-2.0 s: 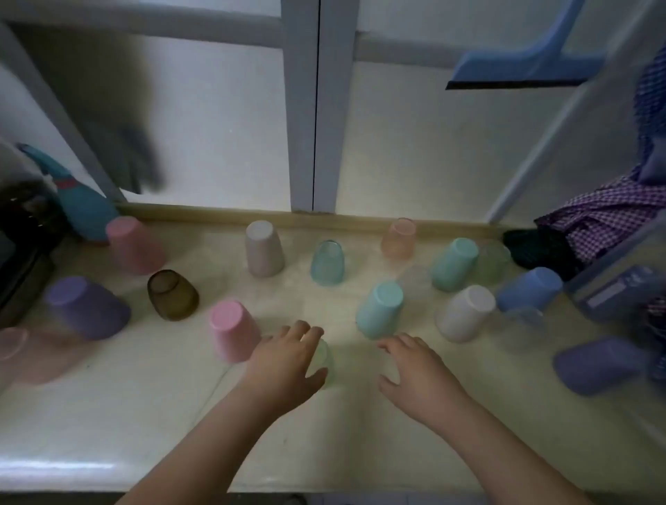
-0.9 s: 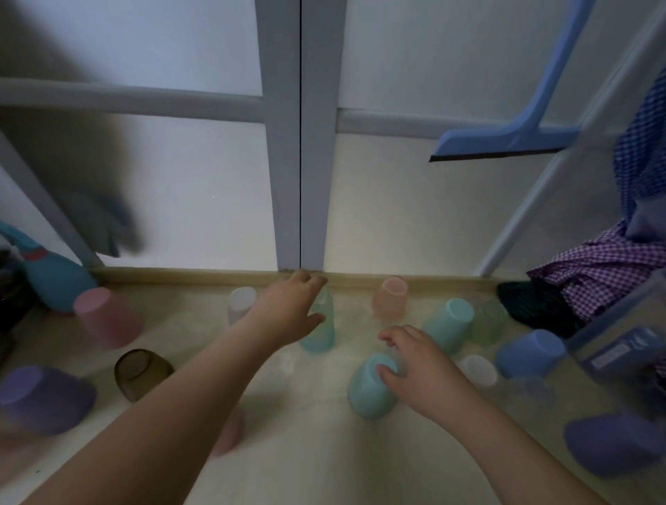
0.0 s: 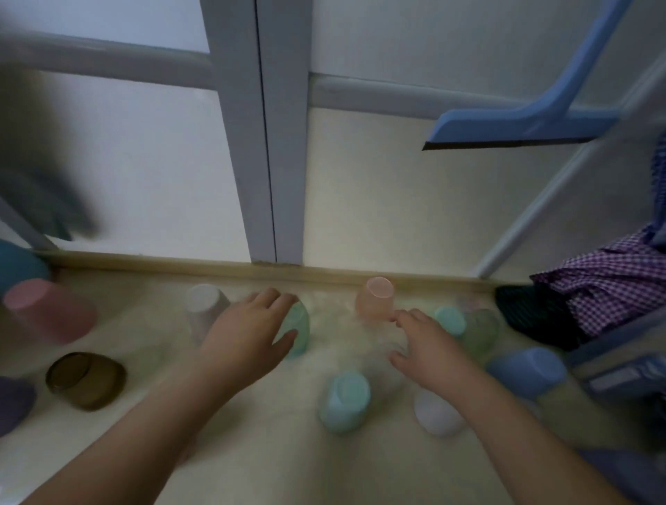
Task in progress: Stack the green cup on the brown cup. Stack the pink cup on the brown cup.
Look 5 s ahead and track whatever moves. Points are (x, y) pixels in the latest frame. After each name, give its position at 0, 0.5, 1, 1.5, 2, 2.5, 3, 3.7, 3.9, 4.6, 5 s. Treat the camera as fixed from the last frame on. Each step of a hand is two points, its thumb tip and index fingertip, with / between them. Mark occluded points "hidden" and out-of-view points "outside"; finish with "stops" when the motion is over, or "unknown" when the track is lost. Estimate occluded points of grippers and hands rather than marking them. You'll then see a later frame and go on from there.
clear plastic cup: (383, 365) (383, 355) (281, 311) (273, 312) (280, 325) stops
translucent brown cup: (86, 380) (86, 380) (86, 380) (86, 380) (92, 378) (125, 336) (280, 286) (288, 310) stops
translucent peach-pink cup: (375, 299) (375, 299) (375, 299) (375, 299) (375, 299) (375, 299) (375, 299) (368, 302) (366, 304) (284, 288) (291, 291)
left hand: (299, 328)/(298, 293) (285, 370)/(285, 333) (225, 344)/(222, 306) (153, 368)/(146, 331) (63, 383)/(58, 347) (113, 350)/(107, 299) (282, 300)/(282, 250) (328, 249)/(326, 212) (321, 250)/(320, 220) (226, 283)/(225, 254) (140, 303)/(140, 269)
right hand: (386, 351)/(385, 317) (383, 371)/(381, 328) (286, 323)/(281, 281) (255, 320)/(252, 273) (141, 380)/(144, 336) (181, 352)/(190, 312) (355, 315)/(360, 281) (371, 287)/(376, 275) (365, 294)/(371, 281) (270, 297)/(272, 248) (195, 277)/(196, 222)

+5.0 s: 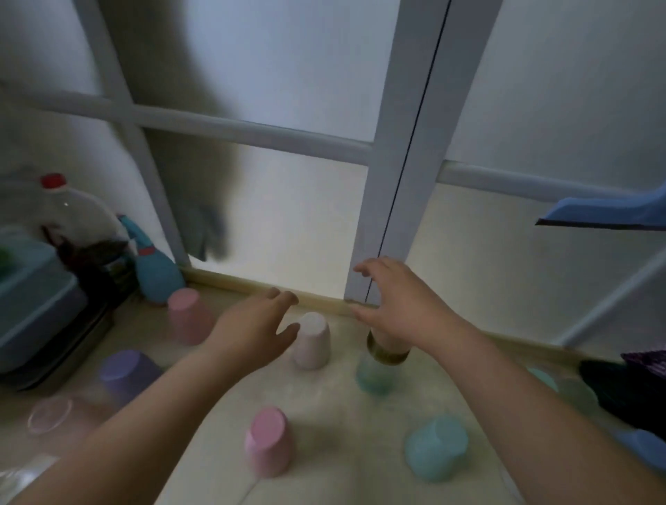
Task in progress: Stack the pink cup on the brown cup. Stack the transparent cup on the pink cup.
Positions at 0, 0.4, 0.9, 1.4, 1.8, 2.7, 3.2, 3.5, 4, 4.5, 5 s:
translucent pink cup: (60, 421) (70, 419) (81, 417) (117, 307) (346, 272) (401, 319) stops
clear plastic cup: hidden hidden hidden hidden hidden hidden outside (591, 500) outside outside (647, 346)
translucent green cup: (575, 397) (575, 397) (575, 397) (575, 397) (575, 397) (575, 397) (575, 397) (575, 397) (575, 397) (581, 404) (593, 306)
left hand: (303, 319)/(300, 292) (109, 373)/(106, 349) (71, 430)/(56, 384) (112, 302)/(106, 274) (364, 283)/(359, 226) (530, 373)/(524, 335) (605, 431)/(603, 394) (593, 431)/(585, 396) (629, 394)/(621, 362) (590, 416)/(585, 376) (629, 322)/(609, 268)
right hand: (349, 305)/(350, 262) (191, 352)/(193, 321) (123, 387)/(126, 358) (206, 326)/(209, 291) (406, 296)/(406, 266) (588, 438)/(596, 402) outside/(653, 495) outside/(608, 482) outside outside (660, 360)/outside

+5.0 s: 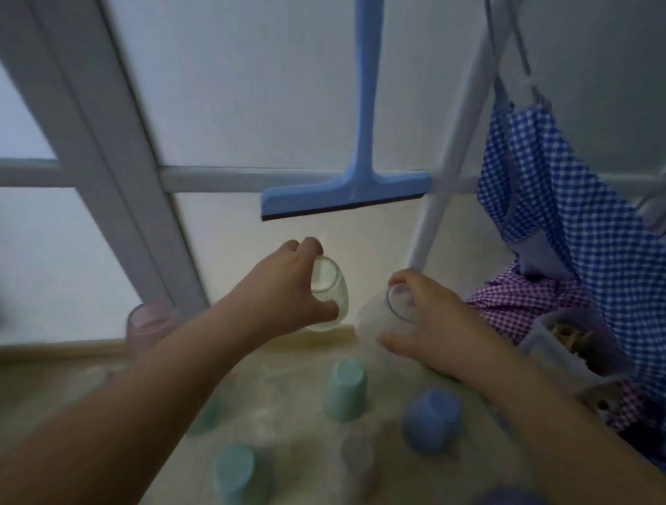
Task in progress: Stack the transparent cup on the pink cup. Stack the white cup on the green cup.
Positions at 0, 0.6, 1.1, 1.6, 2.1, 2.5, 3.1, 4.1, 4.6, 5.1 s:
clear plastic cup: (386, 318) (141, 292) (150, 317) (156, 338) stops
translucent green cup: (326, 293) (46, 278) (54, 285) (155, 267) (156, 302) (144, 299) stops
white cup: (353, 468) (353, 468) (353, 468) (353, 468) (353, 468) (353, 468) (348, 463) (346, 380) (350, 405) (350, 405)
mint green cup: (241, 474) (241, 474) (241, 474) (241, 474) (241, 474) (241, 474) (241, 474) (250, 480) (312, 360) (363, 363)
left hand: (342, 304)/(329, 251) (14, 278)/outside (18, 285)/(2, 222) (127, 270)/(114, 212) (132, 286)/(129, 231) (251, 414)/(256, 363) (272, 432)/(276, 386) (258, 494)/(260, 430) (318, 369)/(317, 317) (368, 375)/(367, 330)
right hand: (373, 334)/(382, 280) (94, 314)/(113, 239) (115, 333)/(125, 261) (170, 315)/(178, 270) (206, 348)/(212, 307) (310, 420)/(320, 372) (339, 473)/(345, 412) (343, 390)/(353, 337) (375, 386)/(381, 354) (432, 412)/(436, 378)

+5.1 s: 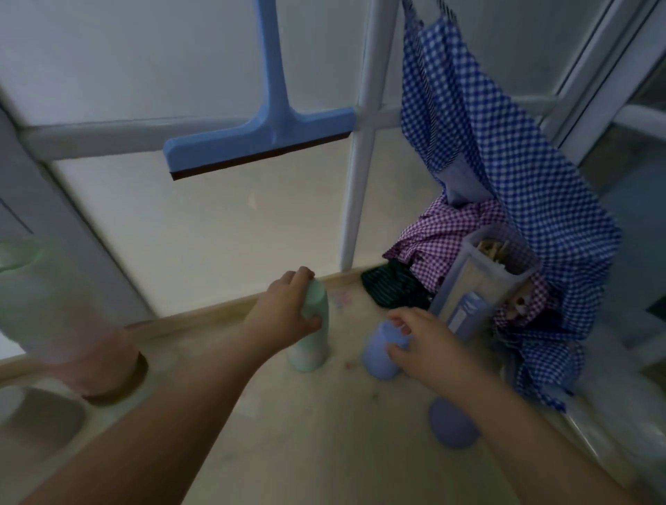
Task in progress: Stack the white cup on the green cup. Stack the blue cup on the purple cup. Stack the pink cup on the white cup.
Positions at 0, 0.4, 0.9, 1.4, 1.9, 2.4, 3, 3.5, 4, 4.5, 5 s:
mint green cup: (312, 310) (303, 327) stops
purple cup: (453, 423) (453, 423) (458, 409) (463, 379) (388, 286) (304, 284) (306, 313) stops
blue cup: (384, 350) (384, 350) (398, 348) (395, 344) (329, 224) (212, 280) (279, 229) (302, 277) (300, 297) stops
off-white cup: (36, 422) (36, 422) (36, 422) (36, 422) (36, 422) (36, 422) (36, 422) (36, 422) (36, 422) outside outside
left hand: (319, 320)/(312, 279) (376, 320)/(374, 281) (398, 360)/(393, 319) (404, 354)/(389, 317) (347, 235)/(327, 172) (224, 284)/(198, 237) (291, 222)/(257, 173) (305, 279)/(283, 233) outside outside outside
right hand: (382, 339)/(383, 308) (429, 364)/(433, 334) (454, 420)/(453, 371) (458, 386)/(462, 337) (389, 291)/(389, 233) (287, 292)/(287, 236) (331, 281)/(330, 252) (332, 324)/(328, 298) (62, 455)/(58, 417) outside outside

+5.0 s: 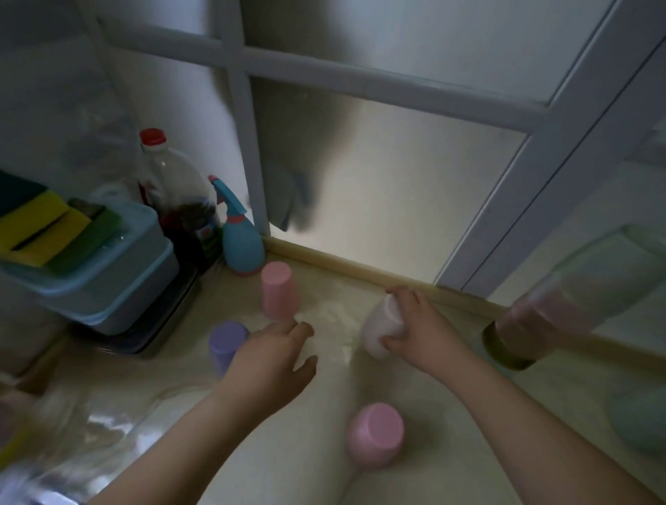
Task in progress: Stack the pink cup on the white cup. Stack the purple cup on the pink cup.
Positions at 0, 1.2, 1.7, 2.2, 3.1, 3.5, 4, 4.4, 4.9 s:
off-white cup: (382, 326) outside outside outside stops
opaque pink cup: (376, 434) outside outside outside outside stops
purple cup: (228, 346) (228, 346) (228, 346) (228, 346) (228, 346) (228, 346) (237, 351) (245, 351) (209, 321)
left hand: (319, 353)/(311, 332) outside outside outside outside (472, 325)/(453, 283) (234, 350)/(208, 312) (236, 364)/(227, 324) (195, 332)/(181, 286)
right hand: (381, 339)/(385, 289) outside outside outside outside (492, 386)/(481, 344) (299, 349)/(295, 314) (285, 338)/(286, 309) (255, 298)/(273, 258)

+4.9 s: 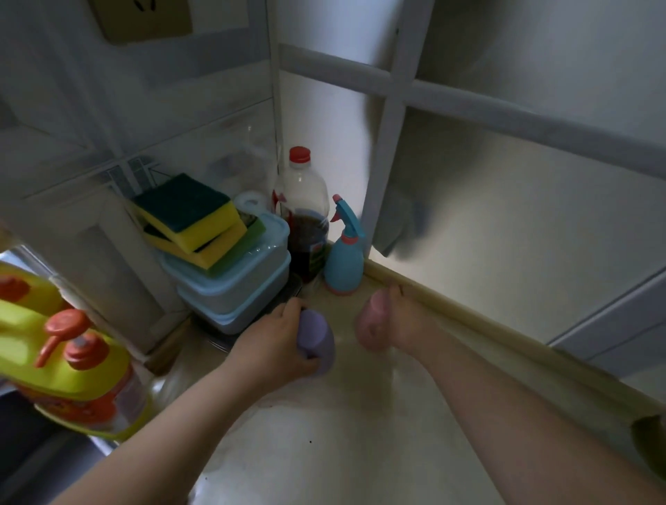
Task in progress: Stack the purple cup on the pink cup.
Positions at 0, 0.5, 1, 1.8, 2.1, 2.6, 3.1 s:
opaque pink cup: (375, 320) (433, 325) hidden hidden hidden hidden hidden
purple cup: (315, 340) (380, 344) hidden hidden hidden hidden hidden
left hand: (319, 356)/(308, 305) (379, 358)/(371, 302) outside unknown
right hand: (367, 328)/(386, 288) (432, 334)/(439, 282) outside unknown

